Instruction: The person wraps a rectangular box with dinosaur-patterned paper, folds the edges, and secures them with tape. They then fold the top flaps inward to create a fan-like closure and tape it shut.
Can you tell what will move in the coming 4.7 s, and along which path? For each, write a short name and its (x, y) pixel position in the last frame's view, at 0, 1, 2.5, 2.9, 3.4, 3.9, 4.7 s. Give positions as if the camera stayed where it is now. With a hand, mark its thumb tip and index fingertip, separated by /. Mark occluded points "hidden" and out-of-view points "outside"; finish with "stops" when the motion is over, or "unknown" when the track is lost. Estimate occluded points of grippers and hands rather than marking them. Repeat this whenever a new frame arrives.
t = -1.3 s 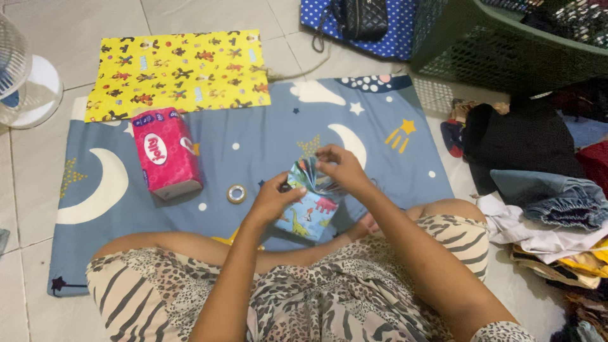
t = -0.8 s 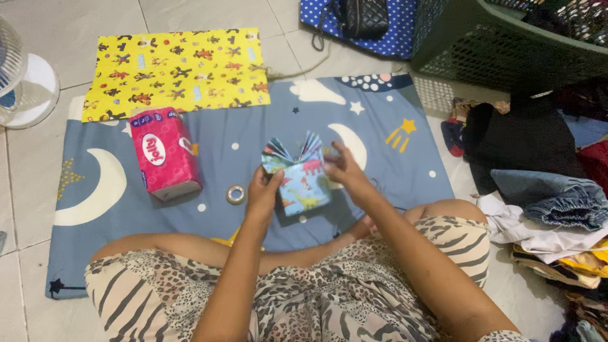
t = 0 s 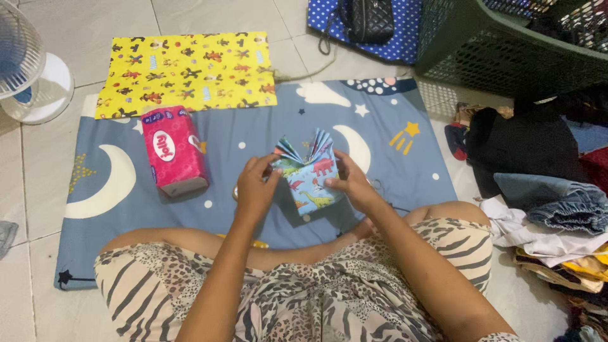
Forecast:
box wrapped in blue dinosaur paper: (311, 183) (315, 182) (312, 152) (317, 146) (377, 143) stops
pink Jolly tissue pack: (175, 151) (175, 151) (175, 151) (175, 151) (175, 151) (175, 151) (250, 152)
left hand: (280, 171)/(277, 156) (286, 174)/(284, 168) (303, 183)/(296, 166) (301, 183)/(298, 165) (234, 180)/(227, 160) (245, 177)/(198, 153) (245, 189)/(232, 154)
right hand: (326, 183)/(330, 153) (328, 183)/(331, 151) (327, 175)/(339, 164) (320, 173)/(345, 154) (290, 197)/(286, 179) (264, 205)/(259, 189) (356, 172)/(362, 158)

